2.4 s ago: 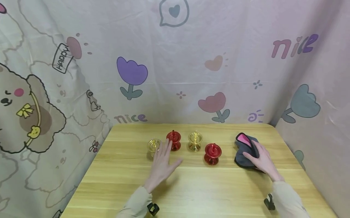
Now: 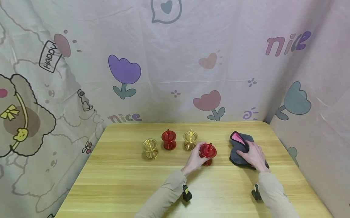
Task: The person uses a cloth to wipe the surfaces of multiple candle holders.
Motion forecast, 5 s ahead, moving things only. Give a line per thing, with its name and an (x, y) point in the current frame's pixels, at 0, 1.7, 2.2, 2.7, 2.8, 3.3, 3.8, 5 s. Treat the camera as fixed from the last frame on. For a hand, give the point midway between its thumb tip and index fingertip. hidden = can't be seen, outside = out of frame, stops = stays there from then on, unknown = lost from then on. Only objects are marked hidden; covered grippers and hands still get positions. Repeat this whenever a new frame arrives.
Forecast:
red candle holder: (207, 153) (198, 155) (199, 156) (196, 156) (195, 156) (194, 156) (192, 155) (191, 160)
gray and pink cloth: (245, 151) hidden hidden (216, 149) (213, 152) (212, 152) (213, 154) (207, 160)
left hand: (206, 151) (197, 150) (199, 152) (197, 153) (196, 152) (194, 151) (192, 149) (194, 158)

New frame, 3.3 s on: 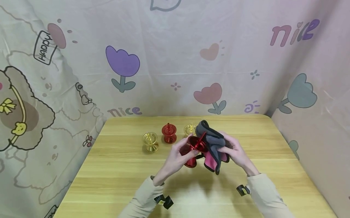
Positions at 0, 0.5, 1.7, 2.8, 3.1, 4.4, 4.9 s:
red candle holder: (194, 150) (193, 149) (191, 154) (190, 155) (191, 156) (190, 156) (188, 157)
gray and pink cloth: (212, 146) (214, 148) (208, 154) (206, 153) (206, 152) (205, 155) (201, 156)
left hand: (194, 145) (192, 143) (195, 152) (195, 152) (195, 151) (194, 150) (188, 151)
right hand: (212, 142) (214, 145) (202, 156) (198, 149) (200, 144) (199, 143) (192, 155)

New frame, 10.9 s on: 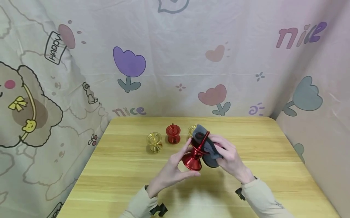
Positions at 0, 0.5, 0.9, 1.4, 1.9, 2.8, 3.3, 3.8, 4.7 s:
gray and pink cloth: (208, 146) (209, 150) (207, 148) (210, 154) (211, 153) (208, 147) (206, 143) (206, 143) (210, 162)
left hand: (192, 158) (190, 159) (191, 159) (188, 159) (189, 154) (189, 151) stops
right hand: (206, 149) (206, 151) (205, 149) (204, 154) (204, 150) (204, 143) (202, 144) (203, 142) (198, 148)

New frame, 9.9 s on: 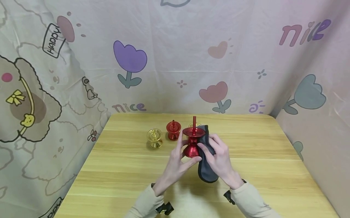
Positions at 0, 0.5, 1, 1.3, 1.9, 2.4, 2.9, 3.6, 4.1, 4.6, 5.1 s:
right hand: (196, 144) (198, 143) (196, 144) (196, 144) (197, 150) (197, 151) (197, 149) (198, 147) (196, 148) (196, 151) (197, 148)

